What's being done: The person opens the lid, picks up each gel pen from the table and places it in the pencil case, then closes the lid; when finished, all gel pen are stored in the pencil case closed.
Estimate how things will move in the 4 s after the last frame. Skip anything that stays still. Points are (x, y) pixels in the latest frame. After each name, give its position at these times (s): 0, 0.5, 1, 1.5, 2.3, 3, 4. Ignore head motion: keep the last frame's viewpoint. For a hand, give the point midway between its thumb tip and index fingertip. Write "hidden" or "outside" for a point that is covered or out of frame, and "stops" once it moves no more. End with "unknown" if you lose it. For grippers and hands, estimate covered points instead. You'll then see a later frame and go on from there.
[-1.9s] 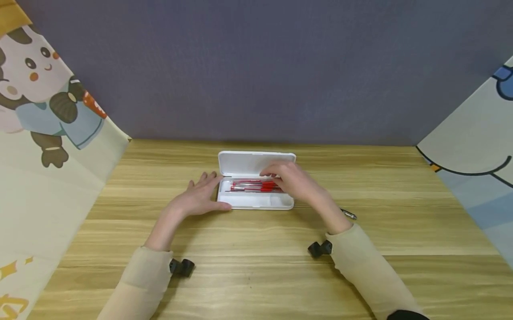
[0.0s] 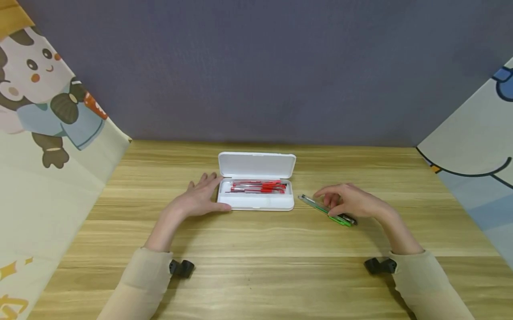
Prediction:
black gel pen: (330, 209) (331, 209) (319, 191) (268, 182) (253, 190) stops
right hand: (325, 207) (325, 208) (314, 189) (264, 182) (251, 189) (262, 184) (304, 196)

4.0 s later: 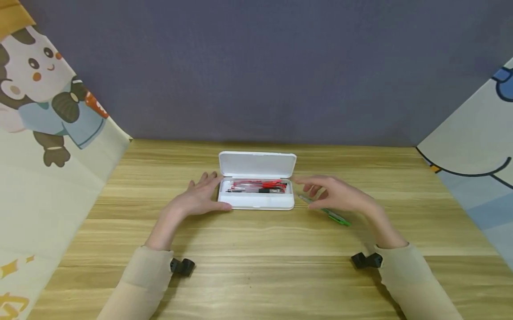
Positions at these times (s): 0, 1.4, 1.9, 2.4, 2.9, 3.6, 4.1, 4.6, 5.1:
green gel pen: (325, 210) (325, 204) (283, 181) (255, 185) stops
right hand: (305, 195) (324, 203) (287, 185) (255, 184) (251, 184) (254, 181) (272, 171) (296, 144) (286, 150)

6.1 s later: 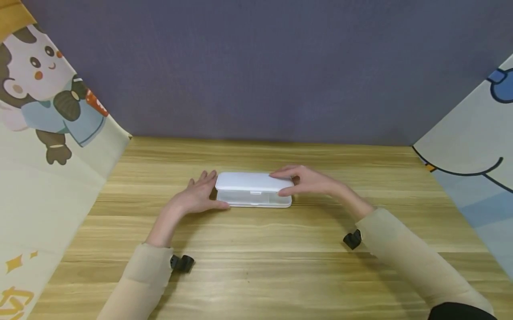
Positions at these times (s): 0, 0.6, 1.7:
left hand: (224, 189) (232, 188) (239, 192)
right hand: (277, 185) (274, 192) (271, 195)

